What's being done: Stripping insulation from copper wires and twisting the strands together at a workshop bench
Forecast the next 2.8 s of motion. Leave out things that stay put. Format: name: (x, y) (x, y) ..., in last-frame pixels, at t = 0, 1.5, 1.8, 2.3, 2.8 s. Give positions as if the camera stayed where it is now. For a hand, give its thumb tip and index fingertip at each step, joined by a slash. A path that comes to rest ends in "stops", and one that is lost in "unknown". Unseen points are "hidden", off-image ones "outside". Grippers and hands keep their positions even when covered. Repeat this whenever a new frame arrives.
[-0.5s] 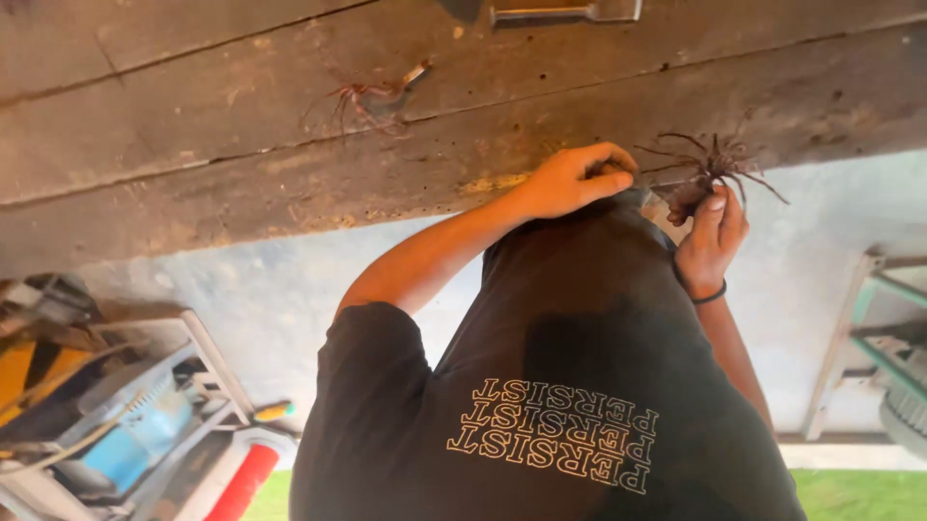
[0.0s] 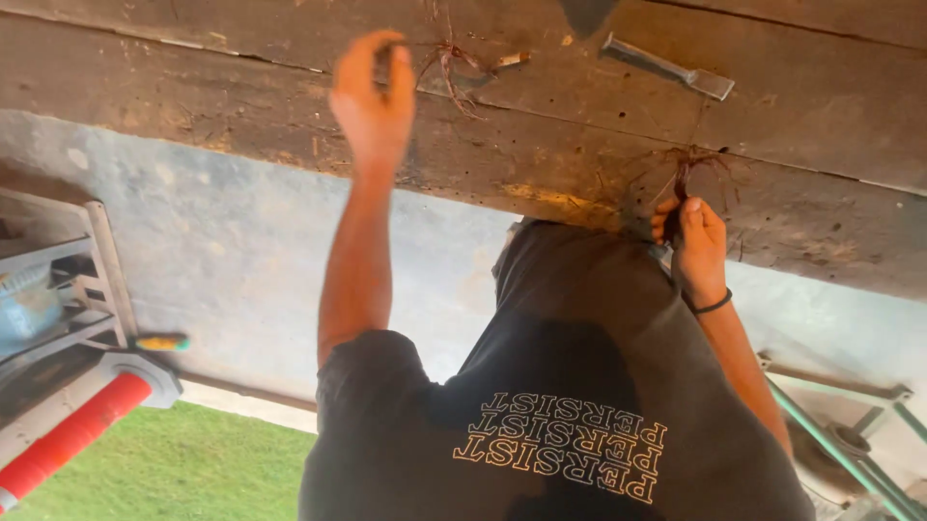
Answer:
copper wire bundle with dark cable stub: (684, 177) (615, 116) (615, 116) hidden hidden
left hand: (395, 51)/(399, 37) outside (697, 137)/(703, 116) (849, 369)/(848, 356) outside
right hand: (693, 198)/(664, 212) (613, 195)/(609, 183) (646, 240)/(640, 228) outside/(701, 487) outside

